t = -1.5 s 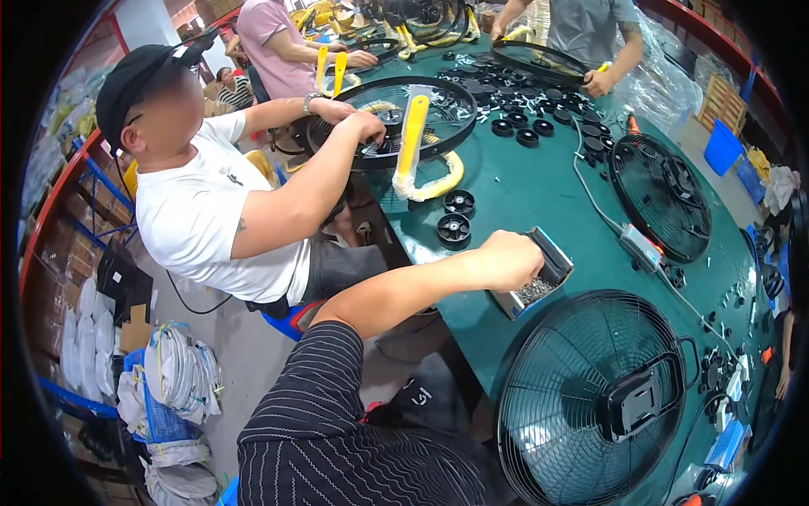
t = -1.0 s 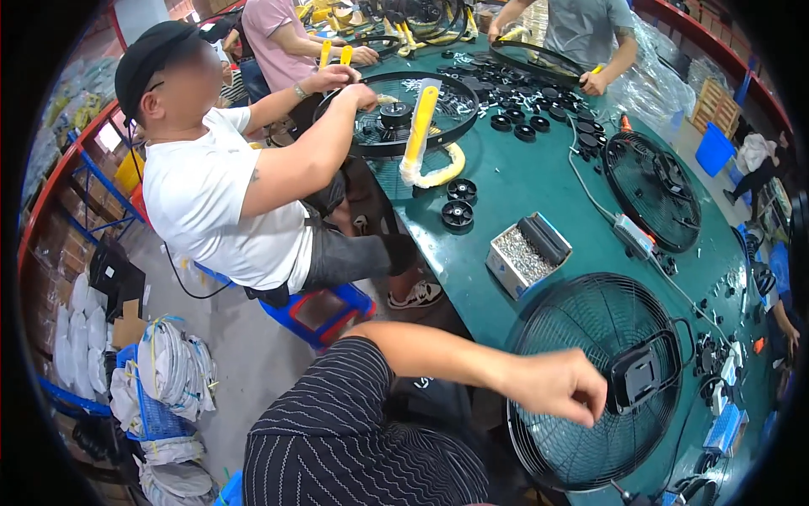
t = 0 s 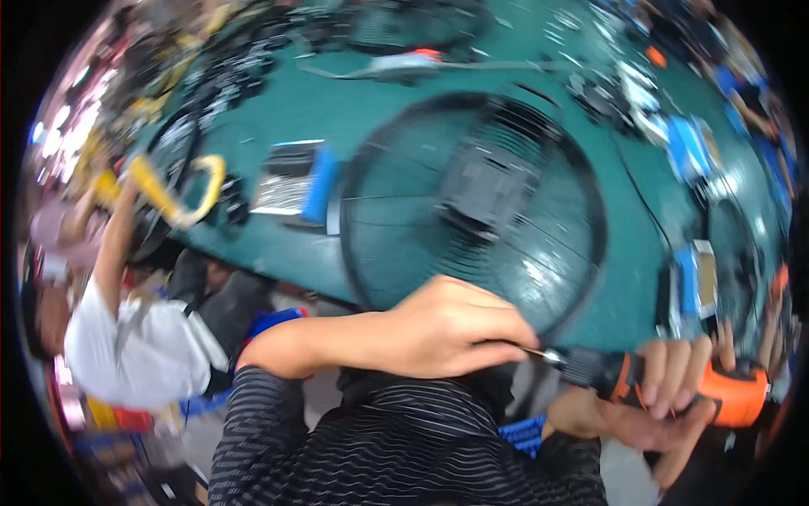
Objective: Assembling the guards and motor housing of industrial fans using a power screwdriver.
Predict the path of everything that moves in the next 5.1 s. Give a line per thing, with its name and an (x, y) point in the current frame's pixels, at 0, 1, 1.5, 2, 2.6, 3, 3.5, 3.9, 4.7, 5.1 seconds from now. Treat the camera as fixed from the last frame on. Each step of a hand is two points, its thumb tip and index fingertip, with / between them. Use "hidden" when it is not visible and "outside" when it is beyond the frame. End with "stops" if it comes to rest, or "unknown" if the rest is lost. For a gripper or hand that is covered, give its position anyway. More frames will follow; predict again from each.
orange and black power screwdriver: (670, 383) (669, 403) (673, 401) (696, 360) (680, 288) (676, 284) (668, 277) (669, 264) (689, 344) (672, 344)
black fan guard with motor housing: (474, 221) (474, 221) (474, 221) (474, 221) (477, 269) (489, 270) (490, 268) (490, 264) (475, 242) (481, 227)
small silver screw: (527, 350) (544, 359) (554, 358) hidden hidden hidden hidden hidden hidden hidden
left hand: (515, 357)/(526, 344) (528, 362)/(548, 350) (540, 367)/(564, 353) (629, 292)/(632, 290) (583, 281)/(593, 278) (592, 279)/(595, 281) (592, 279)/(591, 284) (596, 284)/(608, 280) (432, 364)/(430, 294) (426, 337)/(430, 269)
right hand: (708, 410)/(728, 344) (692, 438)/(723, 382) (685, 446)/(723, 389) (736, 406)/(752, 365) (705, 280)/(704, 227) (694, 273)/(695, 221) (651, 264)/(674, 201) (649, 295)/(653, 243) (692, 322)/(707, 301) (665, 316)/(685, 296)

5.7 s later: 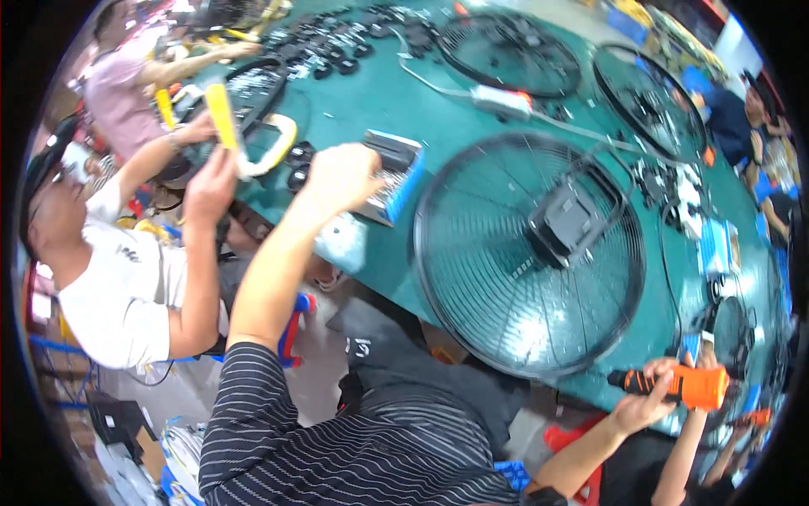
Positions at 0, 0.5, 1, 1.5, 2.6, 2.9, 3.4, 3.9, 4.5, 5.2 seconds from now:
orange and black power screwdriver: (673, 385) (671, 377) (680, 458) (630, 435) (609, 432) (610, 414) (596, 400) (602, 406) (678, 415) (674, 410)
black fan guard with motor housing: (531, 253) (531, 253) (531, 253) (531, 253) (531, 253) (531, 253) (527, 289) (529, 288) (535, 278) (568, 271)
small silver screw: hidden hidden (487, 319) (495, 398) (523, 391) (549, 367) (542, 361) (543, 364) (543, 368) hidden
left hand: (378, 185)/(370, 169) (380, 177)/(380, 174) (481, 322)/(484, 316) (504, 386)/(513, 380) (536, 378)/(537, 357) (500, 368)/(520, 313) (495, 368)/(522, 313) (504, 366)/(523, 316) (434, 318)/(491, 274) (443, 217)/(450, 190)
right hand: (667, 373)/(683, 356) (667, 360)/(684, 347) (687, 469)/(710, 428) (660, 469)/(690, 419) (591, 477)/(640, 434) (586, 459)/(642, 412) (579, 439)/(630, 391) (576, 443)/(594, 412) (690, 416)/(711, 385) (668, 392)/(694, 371)

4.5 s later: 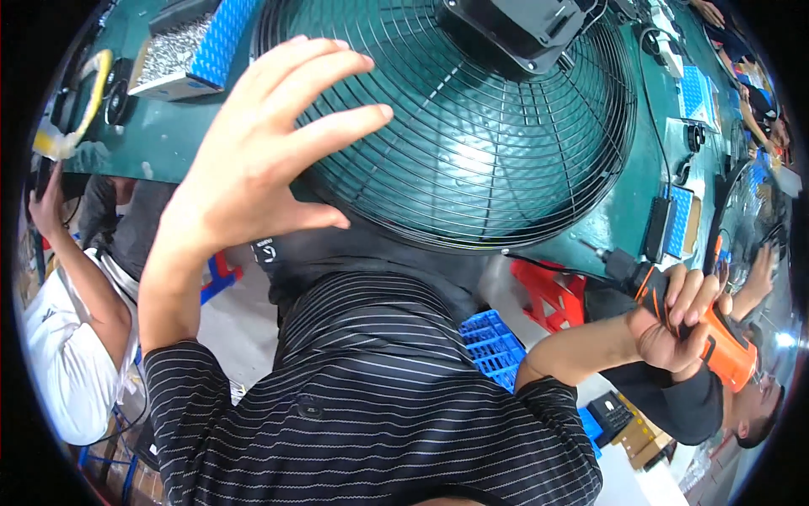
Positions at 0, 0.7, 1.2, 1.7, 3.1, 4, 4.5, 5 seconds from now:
orange and black power screwdriver: (689, 323) (680, 306) (630, 253) (687, 383) (641, 374) (647, 307) (614, 331) (679, 313)
black fan guard with motor housing: (461, 101) (512, 88) (512, 88) (512, 88) (512, 88) (495, 120) (493, 124) (513, 124)
small silver screw: hidden hidden hidden hidden (456, 301) (493, 253) stops
left hand: (315, 205)/(378, 113) (266, 51)/(264, 6) (168, 58)/(164, 49) (189, 98)/(185, 94) (462, 315)/(477, 302) (438, 238)/(467, 159) (430, 244)/(473, 168) (341, 162)/(437, 86)
right hand: (704, 332)/(729, 297) (674, 281)/(703, 257) (595, 237)/(636, 231) (671, 371)/(707, 342) (672, 415)/(701, 365) (631, 389)/(700, 286) (586, 398)/(661, 343) (701, 340)/(725, 301)

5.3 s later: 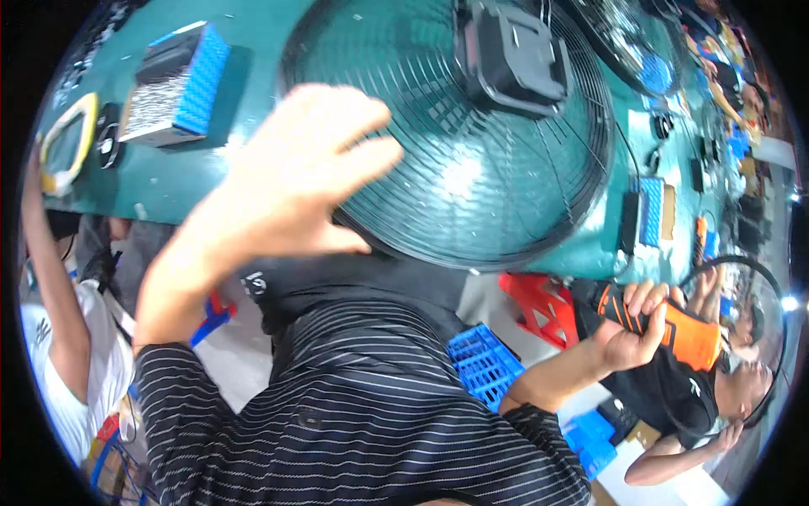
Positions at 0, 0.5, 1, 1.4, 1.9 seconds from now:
orange and black power screwdriver: (657, 324) (650, 291) (649, 294) (640, 321) (615, 380)
black fan guard with motor housing: (455, 126) (437, 100) stops
left hand: (345, 232)/(391, 147) (215, 101)/(186, 72) (177, 92)/(178, 87) (274, 193)/(278, 190) (388, 335)/(399, 322)
right hand: (662, 310)/(675, 286) (649, 269)/(663, 251) (638, 269)/(657, 248) (688, 303)/(675, 270) (661, 410)/(679, 352)

